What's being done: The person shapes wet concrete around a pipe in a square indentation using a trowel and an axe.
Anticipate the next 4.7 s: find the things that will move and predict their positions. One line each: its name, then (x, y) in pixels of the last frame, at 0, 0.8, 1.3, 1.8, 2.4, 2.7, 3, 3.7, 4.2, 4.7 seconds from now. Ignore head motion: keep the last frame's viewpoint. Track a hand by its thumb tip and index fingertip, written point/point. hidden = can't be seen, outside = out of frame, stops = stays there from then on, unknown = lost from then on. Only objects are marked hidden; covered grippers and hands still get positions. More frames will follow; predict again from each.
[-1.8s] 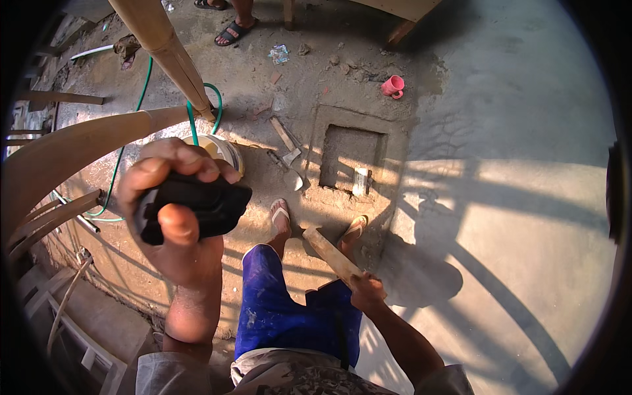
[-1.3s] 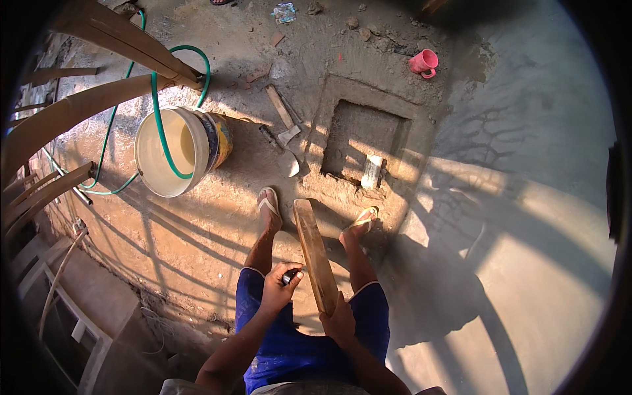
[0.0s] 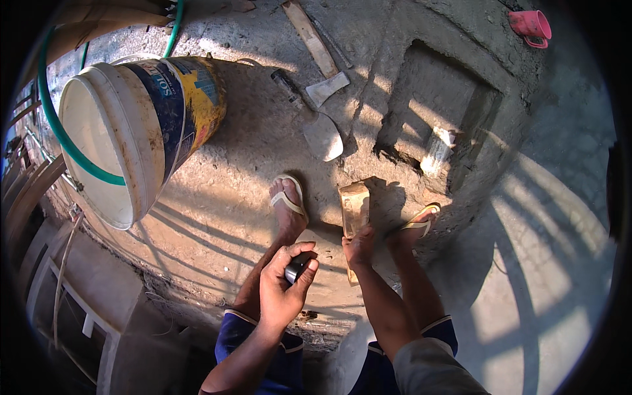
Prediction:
black plastic case: (298, 266) (217, 284) (220, 301) (222, 316) (253, 361) (348, 328) (365, 271) (415, 239) (405, 170) (423, 164)
wooden plank: (354, 219) (349, 253) (344, 244) hidden hidden hidden hidden hidden hidden hidden
left hand: (315, 264)/(311, 249) (238, 306)/(220, 260) (198, 324)/(199, 262) (152, 312)/(180, 253) (191, 380)/(211, 346) (333, 361)/(365, 272) (355, 268)/(397, 230) (427, 253)/(439, 220) (409, 166)/(420, 141) (437, 174)/(416, 118)
right hand: (346, 238)/(365, 223) (330, 262)/(322, 248) (325, 256)/(315, 246) (354, 198)/(345, 188) (396, 171)/(394, 169) (396, 177)/(396, 172) (406, 157)/(406, 155) (409, 162)/(412, 156) (436, 202)/(396, 173) (428, 184)/(411, 161)

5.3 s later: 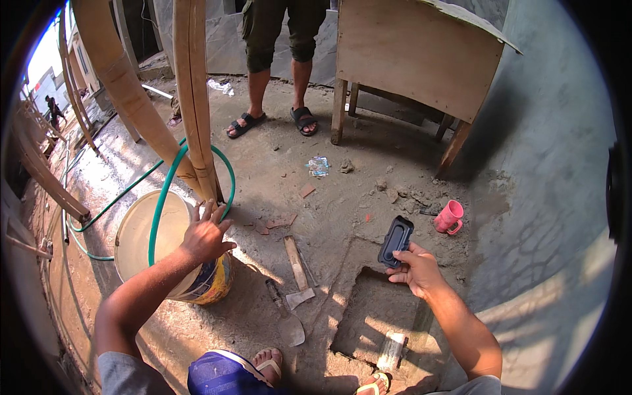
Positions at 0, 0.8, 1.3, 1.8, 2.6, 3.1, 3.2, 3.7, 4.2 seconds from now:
black plastic case: (396, 242) (269, 40) (282, 30) hidden hidden hidden hidden hidden hidden
axe with wooden handle: (297, 271) (297, 271) (297, 271) (297, 271) (311, 263) (409, 357) (416, 363) (412, 377) outside
left hand: (232, 248)/(230, 224) (235, 249)/(234, 217) (234, 254)/(235, 223) (228, 246)/(235, 214) (223, 238)/(231, 214) (246, 278)/(253, 258) (251, 319)/(263, 303) outside/(297, 389) (294, 364)/(314, 355)
right hand: (397, 252)/(394, 249) (270, 47)/(274, 54) (284, 34)/(287, 39) (291, 80)/(291, 76) (307, 285)/(308, 281) (395, 364)/(395, 355) (398, 371)/(398, 365) (406, 385)/(402, 383) outside

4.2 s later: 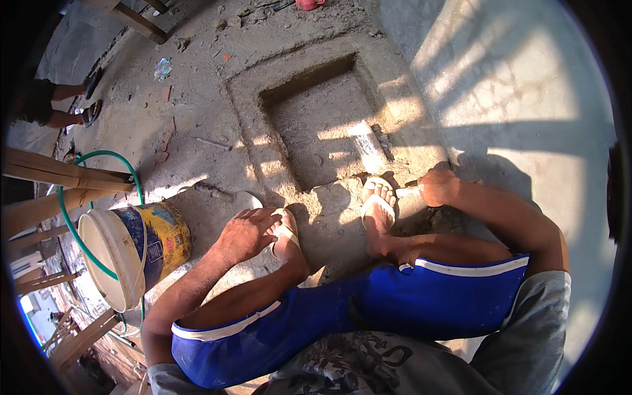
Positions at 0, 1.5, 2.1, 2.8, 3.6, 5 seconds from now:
axe with wooden handle: (425, 190) (427, 218) stops
metal trowel with black handle: (235, 199) (393, 132) (371, 94) (392, 116) (368, 113) (339, 107)
left hand: (271, 240)/(278, 215) (328, 226)/(332, 214) (327, 249)/(327, 241) (331, 247)/(330, 240) (326, 248)/(325, 241) (325, 248)/(325, 242)
right hand: (430, 197)/(430, 192) (413, 166)/(419, 154) (378, 108)/(383, 107) (400, 140)/(404, 138) (387, 123)/(390, 124) (351, 126)/(353, 132)

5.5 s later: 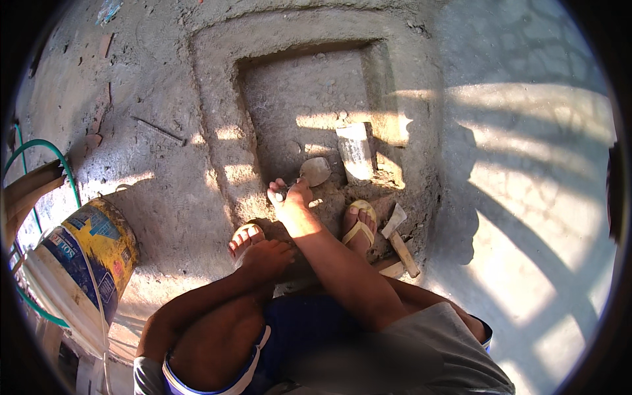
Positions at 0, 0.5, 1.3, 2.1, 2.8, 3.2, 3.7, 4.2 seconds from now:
metal trowel with black handle: (308, 177) (296, 129) (323, 143) (310, 123) (330, 132) (331, 173) (329, 171) (304, 155)
right hand: (301, 178)/(289, 179) (290, 140)/(281, 143) (316, 136)/(311, 136) (290, 137)/(289, 139) (359, 148)/(363, 136) (341, 161)/(345, 159) (340, 143)/(340, 146) (319, 144)/(321, 150)

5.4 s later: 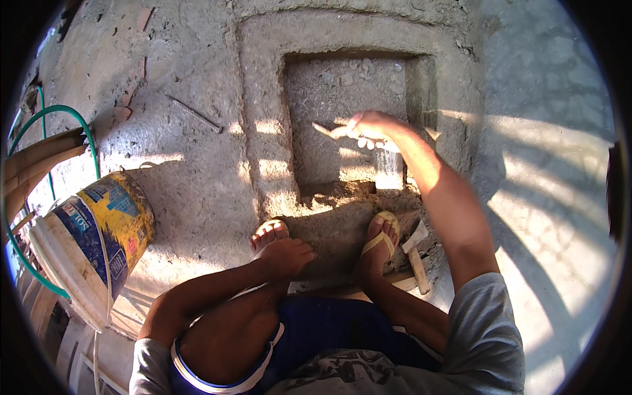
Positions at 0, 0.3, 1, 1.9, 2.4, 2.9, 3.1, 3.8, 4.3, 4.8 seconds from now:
metal trowel with black handle: (332, 131) (330, 145) (359, 131) (368, 130) (350, 119) (379, 130) (401, 130) (372, 91) (375, 128) (369, 132)
right hand: (352, 135)/(350, 135) (351, 140)/(351, 145) (389, 129)/(384, 125) (384, 122)/(389, 118) (341, 144)/(338, 147) (358, 116)/(356, 120) (382, 114)/(376, 114) (363, 95)/(363, 101) (348, 140)/(351, 146) (329, 117)/(330, 122)

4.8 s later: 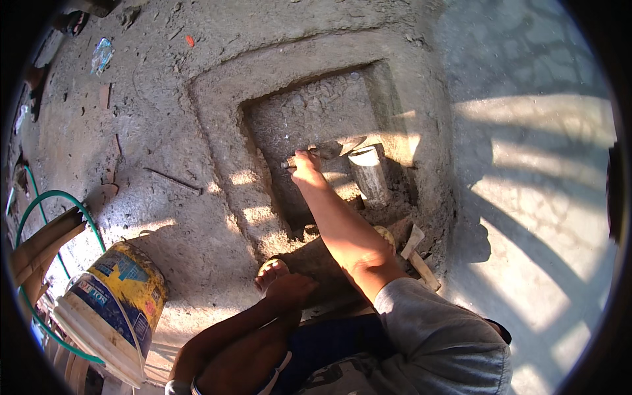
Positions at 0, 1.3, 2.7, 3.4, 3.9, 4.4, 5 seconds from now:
metal trowel with black handle: (338, 149) (345, 107) (299, 130) outside (339, 138) (278, 142) (283, 134)
right hand: (295, 147)/(299, 151) (336, 133)/(337, 133) (322, 164)/(318, 161) (340, 29)/(355, 17) (323, 167)/(334, 162) (280, 176)/(287, 167) (300, 165)/(302, 151)

